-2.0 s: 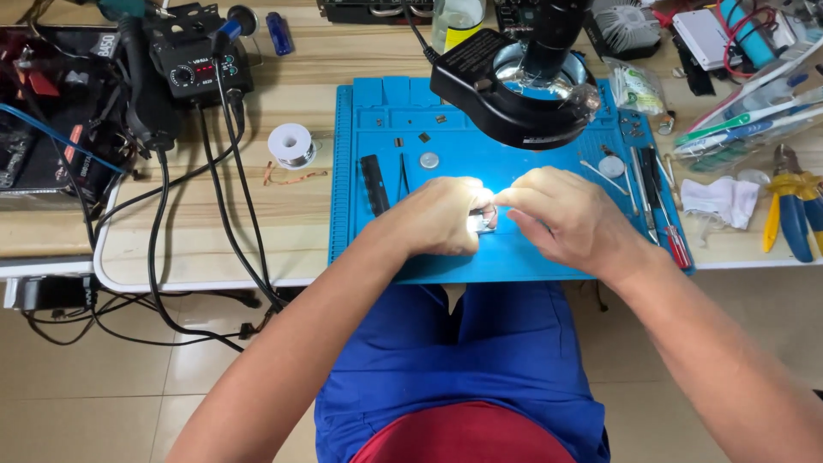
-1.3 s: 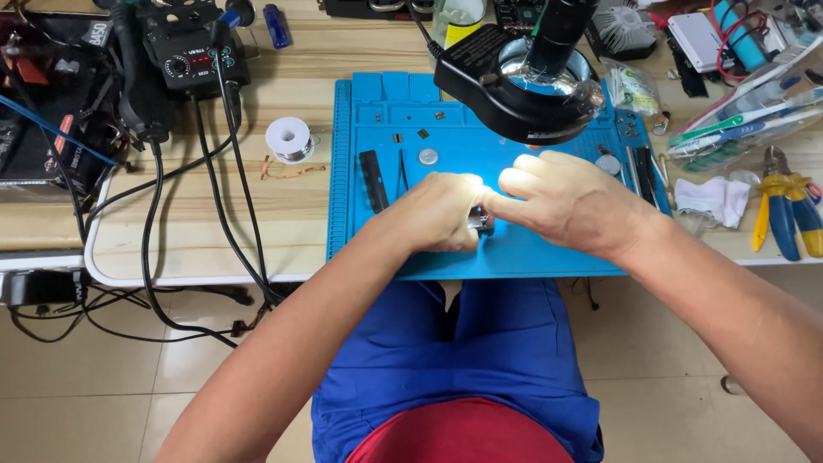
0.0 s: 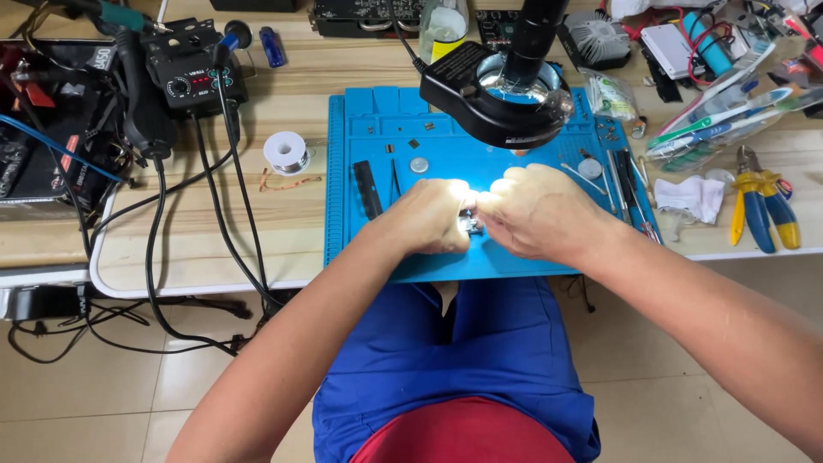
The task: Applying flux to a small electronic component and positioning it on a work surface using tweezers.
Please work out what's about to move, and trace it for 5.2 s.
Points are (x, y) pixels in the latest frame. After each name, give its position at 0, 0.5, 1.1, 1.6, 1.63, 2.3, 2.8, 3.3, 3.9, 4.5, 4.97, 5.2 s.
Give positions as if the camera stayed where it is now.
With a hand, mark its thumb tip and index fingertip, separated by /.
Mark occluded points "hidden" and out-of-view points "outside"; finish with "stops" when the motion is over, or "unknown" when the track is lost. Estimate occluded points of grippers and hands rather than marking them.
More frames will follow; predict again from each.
small silver metal holder jig: (469, 223) (467, 220) (458, 225) (458, 224) (459, 224) (463, 221) (456, 215) stops
left hand: (455, 237)/(466, 226) (454, 238)/(462, 223) (455, 236)/(447, 221) (457, 235)/(457, 214) (457, 235)/(458, 213) (456, 221)/(462, 217) (451, 222)/(453, 196) (453, 221)/(453, 198) (452, 221)/(454, 198) (450, 223)/(452, 190) stops
right hand: (488, 212)/(510, 222) (483, 213)/(513, 227) (481, 220)/(488, 218) (479, 225)/(484, 220) (478, 226)/(485, 220) (485, 190)/(485, 195) (482, 177)/(476, 184) (481, 179)/(473, 184) (480, 180)/(474, 187) (482, 180)/(474, 185) (477, 183)/(469, 182) (476, 181)/(469, 178)

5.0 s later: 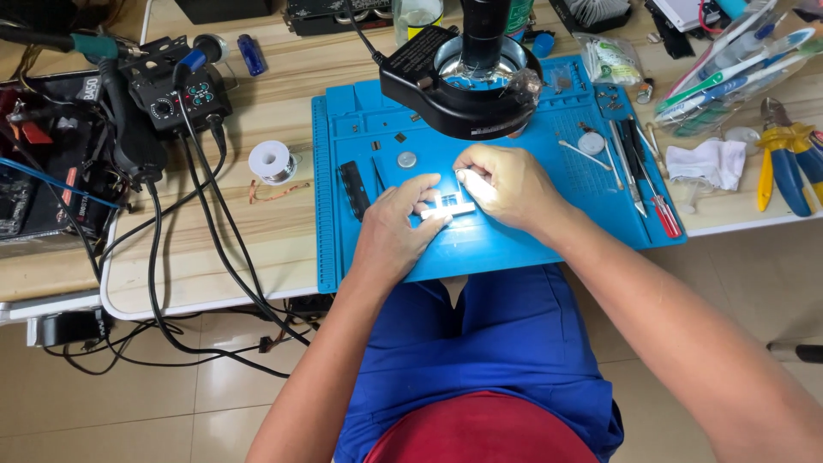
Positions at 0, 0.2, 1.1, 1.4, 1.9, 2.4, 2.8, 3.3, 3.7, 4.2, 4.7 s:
left hand: (444, 220)/(438, 177) (444, 220)/(440, 179) (459, 224)/(452, 229) (449, 217)/(453, 203) (448, 223)/(458, 203) (446, 223)/(457, 212) stops
right hand: (467, 173)/(460, 173) (466, 171)/(459, 168) (478, 200)/(501, 210) (481, 201)/(506, 212) (477, 195)/(483, 216) (476, 197)/(484, 211) (483, 200)/(486, 208) (490, 193)/(471, 205) (486, 206)/(483, 208) (469, 213)/(475, 200) (466, 201)/(468, 206)

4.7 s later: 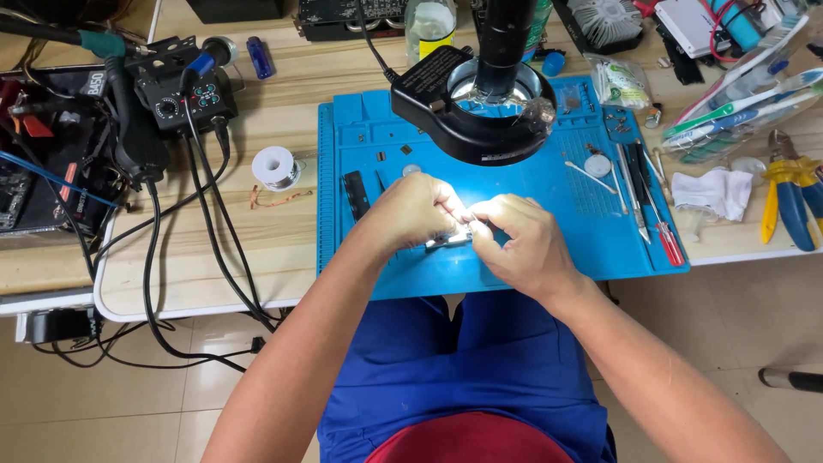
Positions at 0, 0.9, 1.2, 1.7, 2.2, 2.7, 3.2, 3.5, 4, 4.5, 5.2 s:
tiny square metal stencil with chip: hidden hidden hidden (456, 217) (450, 198) (462, 192) (474, 187) stops
left hand: (453, 230)/(464, 230) (457, 233)/(463, 220) (455, 233)/(463, 220) (453, 226)/(461, 207) (443, 199)/(452, 182) (460, 188)/(463, 178) (468, 188)/(472, 182) (464, 184)/(471, 177) (468, 180)/(468, 179) (467, 181)/(466, 188) (464, 183)/(463, 189)
right hand: (471, 220)/(472, 225) (472, 233)/(470, 231) (472, 229)/(474, 229) (469, 230)/(473, 225) (472, 234)/(472, 208) (498, 193)/(492, 191) (487, 189)/(483, 192) (485, 189)/(483, 191) (484, 187)/(484, 189) (488, 187)/(487, 195) (493, 184)/(489, 195)

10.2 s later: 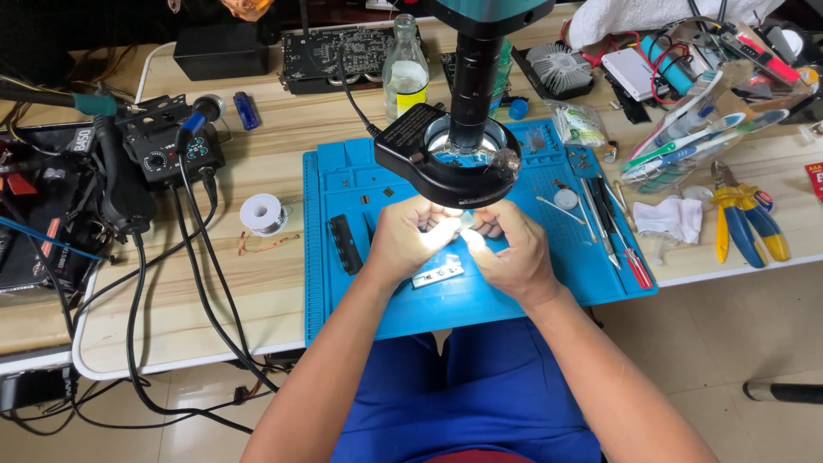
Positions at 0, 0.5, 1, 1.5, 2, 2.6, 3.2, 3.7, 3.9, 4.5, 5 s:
tiny square metal stencil with chip: (465, 220) (461, 218) (461, 223) (458, 224) (461, 223) (455, 217) (446, 210) (450, 213) (452, 214) (458, 218) (456, 221)
left hand: (453, 224)/(458, 216) (449, 221)/(460, 209) (455, 225)/(454, 218) (454, 232)/(448, 224) (452, 226)/(455, 223) (448, 224)/(454, 210) (438, 213)/(441, 206) (434, 198)/(435, 197) (438, 206)/(435, 206) (447, 223)/(451, 213) (442, 223)/(453, 210)
right hand: (473, 228)/(475, 215) (466, 226)/(466, 212) (466, 225)/(464, 214) (462, 223)/(458, 217) (471, 224)/(469, 218) (465, 220)/(459, 214) (463, 236)/(459, 225) (460, 239)/(458, 230) (462, 235)/(459, 229) (472, 224)/(473, 222) (470, 227)/(468, 226)

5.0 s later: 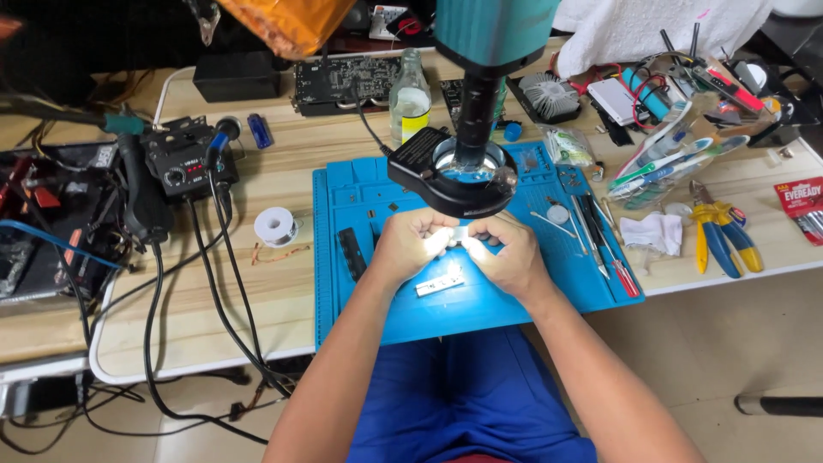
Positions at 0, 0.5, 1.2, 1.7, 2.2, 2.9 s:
tiny square metal stencil with chip: (459, 234) (458, 235) (460, 236) (460, 235) (454, 247) (459, 255)
left hand: (446, 236)/(456, 224) (446, 235)/(456, 226) (454, 244)/(454, 233) (454, 244)/(453, 232) (445, 255)/(442, 247) (450, 264)/(449, 255)

